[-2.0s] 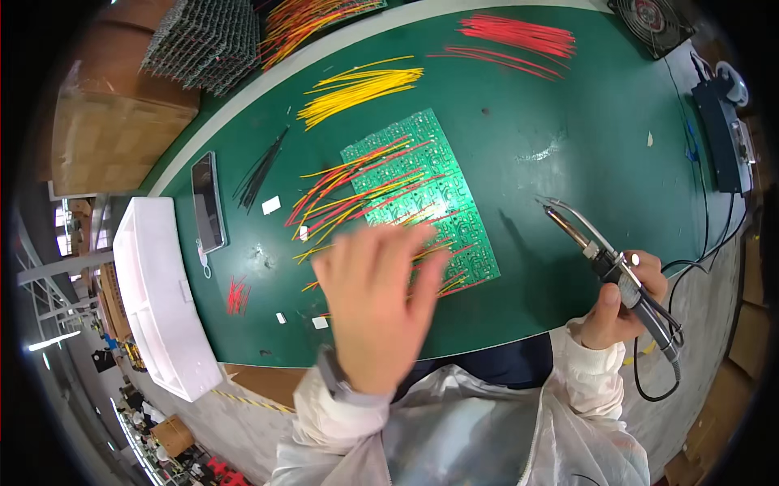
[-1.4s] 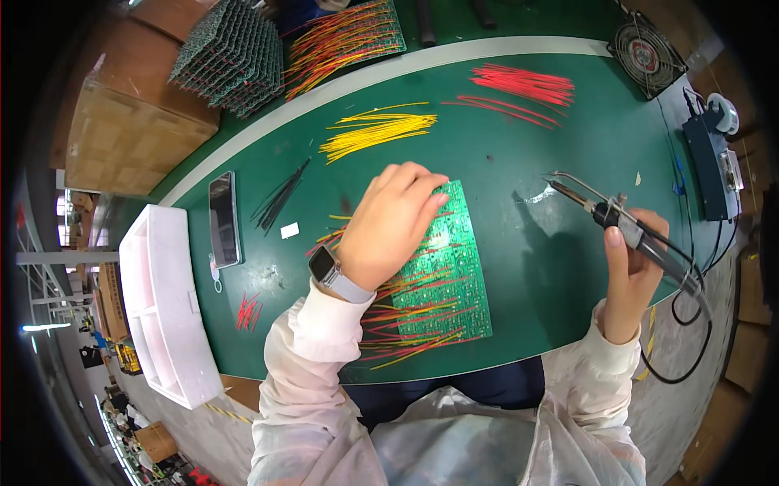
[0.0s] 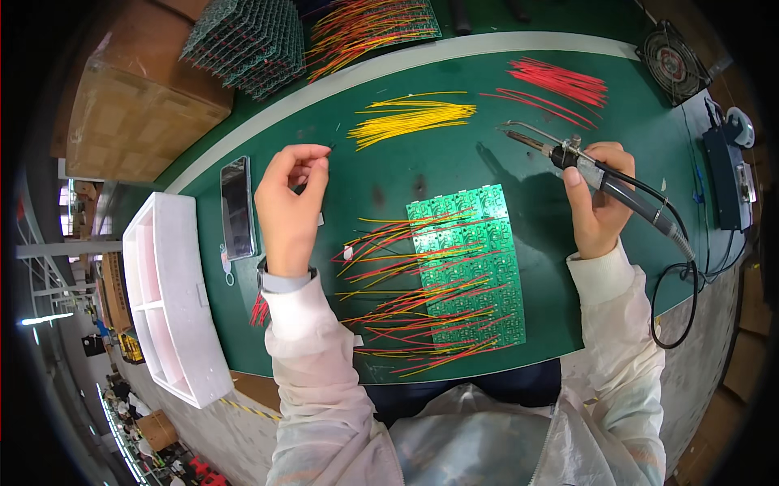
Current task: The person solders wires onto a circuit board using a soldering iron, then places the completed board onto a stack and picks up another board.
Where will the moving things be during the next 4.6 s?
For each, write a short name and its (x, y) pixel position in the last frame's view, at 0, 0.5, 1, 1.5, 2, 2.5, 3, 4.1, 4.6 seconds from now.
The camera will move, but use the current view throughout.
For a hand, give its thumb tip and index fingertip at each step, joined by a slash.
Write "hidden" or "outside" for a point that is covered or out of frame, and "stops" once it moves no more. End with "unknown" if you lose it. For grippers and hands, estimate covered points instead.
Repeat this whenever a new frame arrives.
soldering iron with solder feeder: (590, 173) (599, 199) (601, 224) (599, 226) (594, 227) (590, 226) stops
thin black wire: (321, 156) (458, 204) (473, 214) stops
left hand: (324, 162)/(322, 153) (446, 207)/(448, 200) (470, 217)/(473, 210) stops
right hand: (567, 169)/(589, 154) (579, 203)/(603, 186) (585, 229)/(606, 207) (586, 232)/(607, 207) (582, 234)/(603, 208) (577, 240)/(598, 211) (577, 241)/(600, 211) (575, 235)/(599, 204) (573, 237)/(597, 203)

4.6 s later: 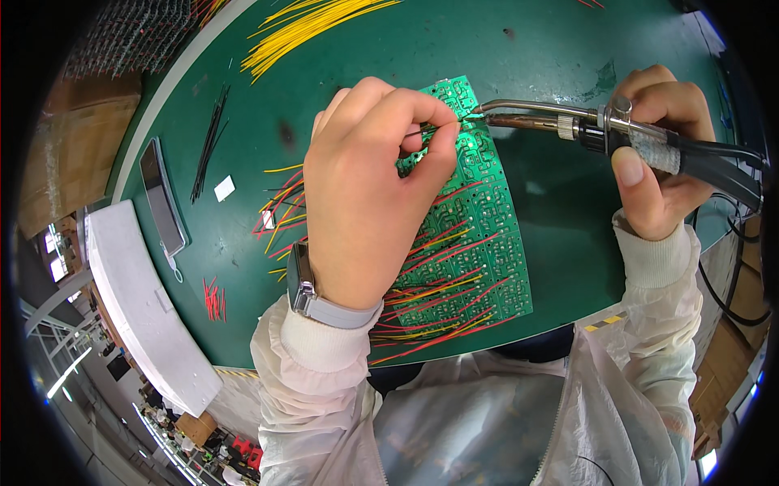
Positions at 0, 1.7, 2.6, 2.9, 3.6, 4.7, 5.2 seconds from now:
soldering iron with solder feeder: (631, 142) (646, 137) (671, 76) (681, 62) (653, 65) (669, 142) (655, 183)
green circuit board with wires: (450, 207) (450, 207) (450, 207) (440, 201) (424, 210) stops
thin black wire: (431, 128) hidden hidden (381, 146) stops
thin black wire: hidden hidden hidden hidden (208, 136) (444, 158) (455, 181)
right hand: (612, 163)/(640, 108) (635, 161)/(659, 112) (661, 73)/(662, 58) (670, 65)/(673, 51) (642, 73)/(652, 48) (641, 146)/(676, 116) (628, 197)/(665, 146)

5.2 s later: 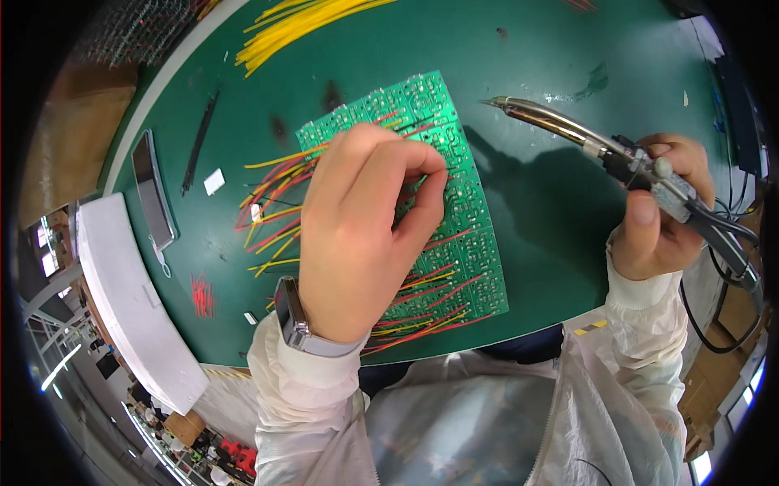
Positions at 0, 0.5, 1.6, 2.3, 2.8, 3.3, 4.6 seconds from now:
soldering iron with solder feeder: (644, 177) (644, 187) (627, 187) (626, 186) (625, 192) (627, 196) (655, 175)
thin black wire: (443, 174) (455, 164) (459, 166) (456, 167) (457, 166) (457, 164) (374, 186)
left hand: (421, 177)/(423, 165) (421, 173)/(426, 166) (416, 176)/(430, 165) (418, 175)/(427, 165) (421, 175)/(426, 167) (422, 177)/(427, 170) (228, 104)/(218, 100)
right hand: (617, 191)/(655, 141) (639, 217)/(656, 151) (615, 209)/(638, 145) (607, 206)/(631, 142) (604, 214)/(634, 158) (606, 221)/(638, 162) (628, 187)/(664, 153)

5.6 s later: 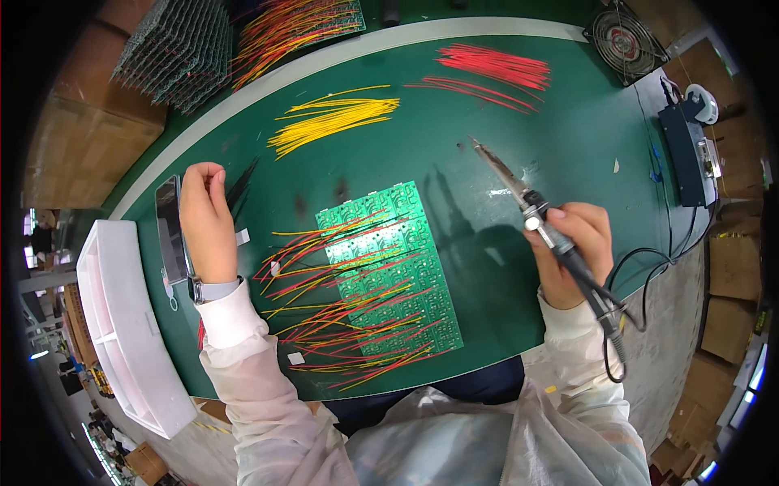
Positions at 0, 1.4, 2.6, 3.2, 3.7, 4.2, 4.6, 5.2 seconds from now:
soldering iron with solder feeder: (544, 222) (543, 230) (554, 244) (558, 261) (550, 275) (542, 276) (537, 278) (537, 281)
green circuit board with wires: (389, 273) (384, 266) (386, 247) stops
thin black wire: (224, 177) hidden (397, 286) (401, 262) stops
left hand: (213, 173)/(213, 172) (451, 376)/(457, 367) (384, 299)/(383, 289) (396, 264)/(399, 257) stops
right hand: (524, 230)/(554, 210) (526, 234)/(551, 212) (529, 247)/(562, 225) (536, 274)/(565, 240) (535, 295)/(564, 251) (527, 300)/(554, 254) (522, 300)/(550, 259) (523, 302)/(550, 260)

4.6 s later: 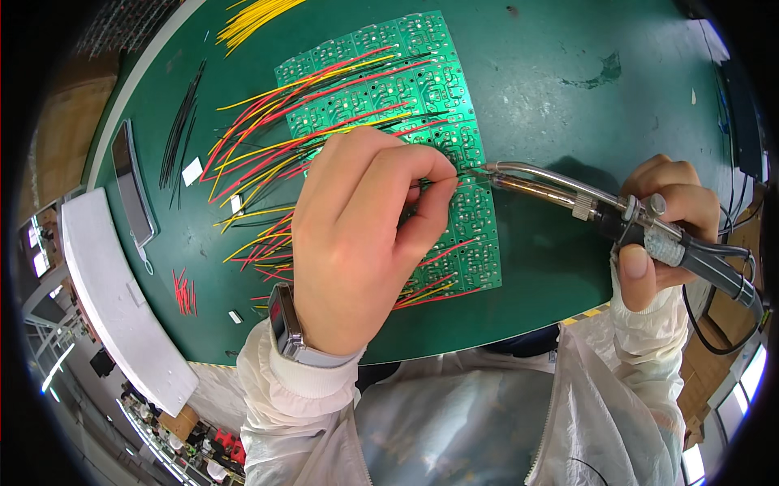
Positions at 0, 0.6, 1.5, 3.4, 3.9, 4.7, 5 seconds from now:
soldering iron with solder feeder: (637, 228) (637, 233) (635, 235) (649, 242) (652, 226) (647, 222) (648, 220)
thin black wire: (432, 181) (433, 180) hidden (462, 171) (428, 179) (372, 194) (372, 194)
right hand: (613, 260)/(654, 202) (614, 263)/(657, 204) (614, 267)/(657, 210) (627, 276)/(672, 222) (627, 257)/(675, 214) (625, 246)/(667, 206) (626, 244)/(668, 204)

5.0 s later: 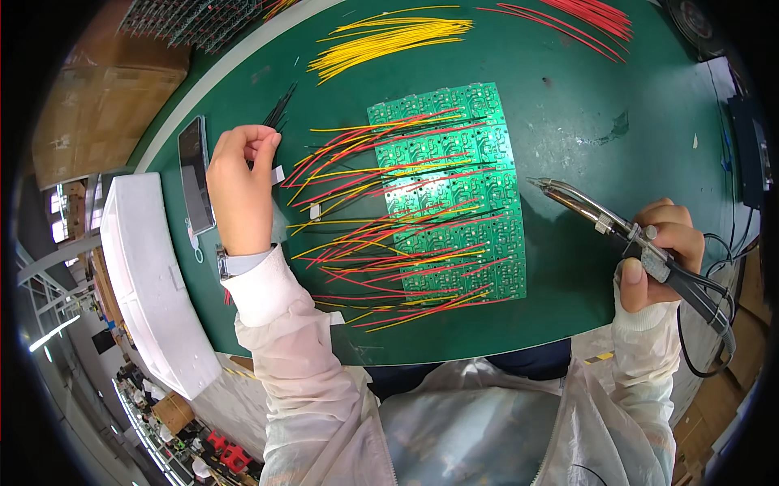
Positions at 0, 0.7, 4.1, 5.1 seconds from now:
soldering iron with solder feeder: (638, 247) (639, 255) (615, 309) (638, 293)
thin black wire: (271, 129) (218, 149) hidden hidden
left hand: (273, 137)/(268, 135) (218, 151)/(218, 146) unknown
right hand: (620, 265)/(655, 233) (620, 274)/(656, 241) (591, 339)/(630, 299) (615, 313)/(653, 283)

